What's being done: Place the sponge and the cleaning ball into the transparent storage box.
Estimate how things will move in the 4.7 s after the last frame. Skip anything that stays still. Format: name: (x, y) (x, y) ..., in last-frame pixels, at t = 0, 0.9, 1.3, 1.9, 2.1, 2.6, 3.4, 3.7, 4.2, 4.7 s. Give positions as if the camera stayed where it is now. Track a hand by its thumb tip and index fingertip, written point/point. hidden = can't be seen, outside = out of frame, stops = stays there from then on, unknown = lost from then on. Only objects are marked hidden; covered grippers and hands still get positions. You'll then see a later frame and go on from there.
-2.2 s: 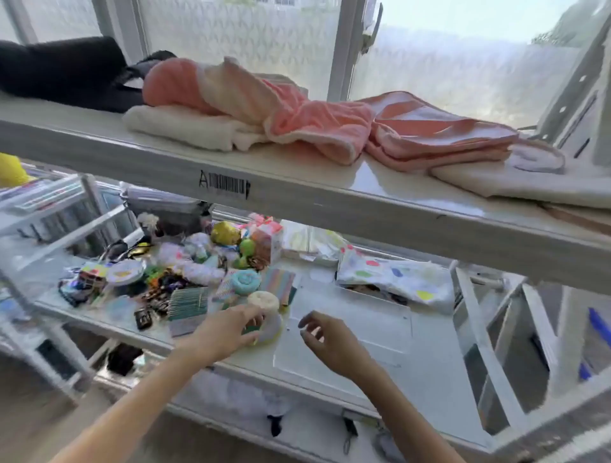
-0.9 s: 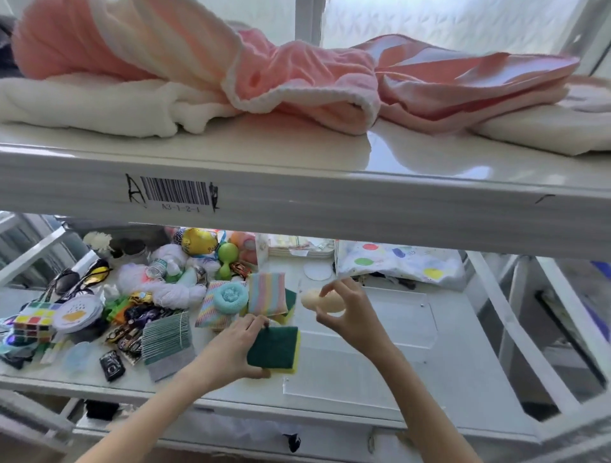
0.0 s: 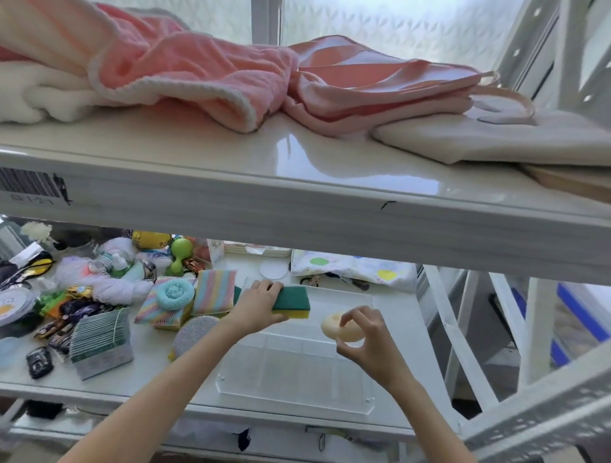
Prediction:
cream mesh cleaning ball: (342, 327) (313, 369) (315, 366) (319, 369) stops
teal mesh cleaning ball: (175, 294) (183, 292) (194, 283) (299, 357) (279, 367) stops
green and yellow sponge: (286, 301) (274, 307) stops
rainbow striped scouring pad: (214, 291) (214, 291) (214, 291) (214, 291) (214, 291) (214, 291) (210, 284) (217, 287) (218, 272) (331, 314)
round silver and yellow sponge: (194, 337) (194, 337) (194, 337) (194, 337) (194, 337) (203, 339) (170, 368) (154, 363) (160, 337) (249, 345)
left hand: (289, 313)/(284, 285) (186, 305)/(176, 279) (202, 296)/(188, 268) (302, 385)/(312, 335) (288, 386)/(293, 344) (217, 360)/(212, 322) (173, 397)/(171, 349) (156, 392)/(155, 341) (161, 369)/(160, 330) (249, 377)/(261, 318)
right hand: (337, 341)/(340, 326) (321, 371)/(310, 374) (305, 354)/(302, 351) (328, 368)/(325, 363) (321, 364)/(319, 360) (263, 336)/(262, 331) (191, 304)/(192, 297) (205, 307)/(194, 287) (249, 272)/(232, 270) (361, 325)/(346, 330)

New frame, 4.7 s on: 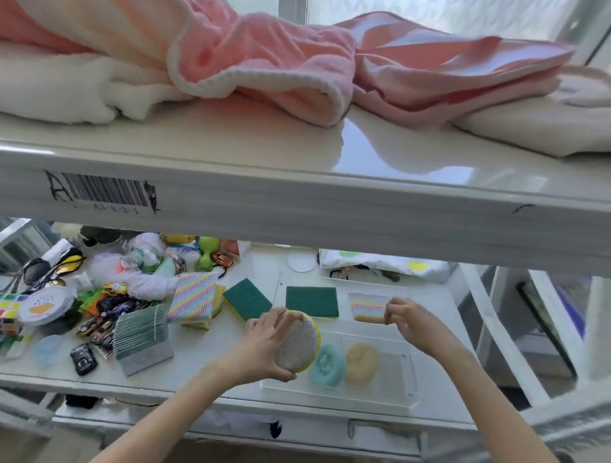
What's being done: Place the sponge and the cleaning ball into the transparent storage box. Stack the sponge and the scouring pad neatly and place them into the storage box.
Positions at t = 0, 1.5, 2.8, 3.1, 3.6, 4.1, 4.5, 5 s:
green and yellow sponge: (247, 300) (243, 294) (366, 303) (361, 302) (371, 301) (379, 304) (379, 304) (371, 303)
rainbow striped scouring pad: (193, 297) (197, 290) (319, 298) (312, 297) (312, 297) (312, 297) (312, 297) (329, 302)
wavy yellow sponge: (216, 301) (216, 301) (216, 301) (216, 301) (268, 311) (416, 360) (418, 365) (406, 368)
left hand: (296, 373)/(304, 315) (219, 299)/(199, 280) (309, 313)/(332, 301) (258, 306)/(261, 296) (280, 331)/(269, 282) (409, 377)/(428, 344) (414, 384)/(427, 353) (321, 304)/(319, 288)
right hand: (403, 319)/(387, 324) (241, 320)/(237, 293) (379, 316)/(366, 296) (354, 301)/(345, 286) (361, 309)/(353, 298) (441, 326)/(432, 318) (413, 317)/(407, 309) (381, 313)/(374, 295)

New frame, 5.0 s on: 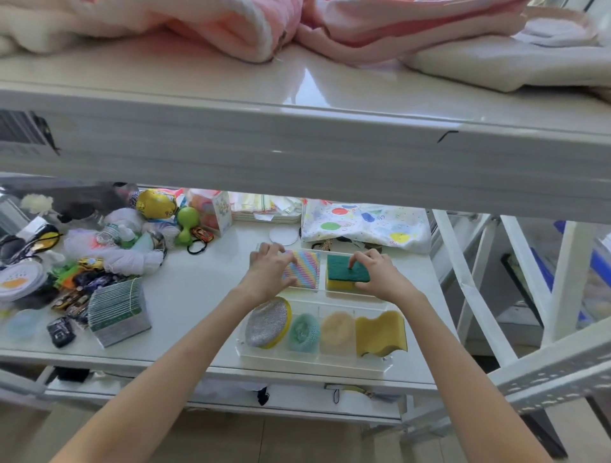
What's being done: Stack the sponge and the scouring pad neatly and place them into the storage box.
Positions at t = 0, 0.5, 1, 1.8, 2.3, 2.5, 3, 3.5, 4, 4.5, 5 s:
green and yellow sponge: (347, 272) (355, 272) (351, 272) (343, 256) (327, 257) (346, 256) (389, 246) (360, 245) (278, 264) (281, 265) (288, 264)
rainbow striped scouring pad: (299, 269) (278, 258) (278, 258) (278, 258) (278, 263) (287, 258) (354, 271) (355, 277) stops
left hand: (296, 274)/(295, 259) (346, 273)/(340, 258) (335, 275)/(332, 255) (328, 256)/(322, 236) (275, 267)/(270, 249) (285, 251)/(283, 238) (345, 269)/(335, 255) (341, 278)/(334, 258) (260, 274)/(257, 257) (254, 270)/(254, 251) (253, 264)/(263, 252)
right hand: (356, 282)/(350, 265) (361, 271)/(353, 262) (362, 270)/(363, 256) (352, 275)/(345, 243) (334, 272)/(328, 241) (354, 273)/(348, 241) (390, 265)/(392, 230) (367, 264)/(364, 230) (291, 278)/(284, 247) (294, 263)/(293, 249) (303, 266)/(299, 257)

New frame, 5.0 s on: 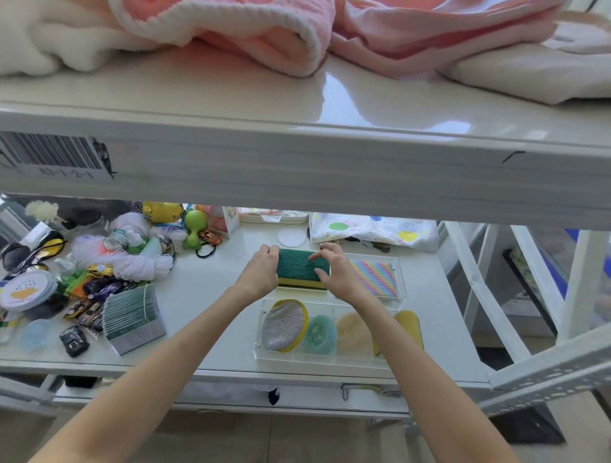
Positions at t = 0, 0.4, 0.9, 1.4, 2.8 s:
wavy yellow sponge: (407, 328) (407, 328) (407, 328) (407, 328) (399, 339)
left hand: (267, 268)/(276, 256) (268, 267)/(277, 256) (282, 299)/(283, 290) (305, 333)/(306, 307) (310, 334)/(308, 307)
right hand: (317, 269)/(312, 259) (320, 267)/(311, 257) (328, 302)/(327, 294) (318, 344)/(320, 322) (395, 343)/(395, 322)

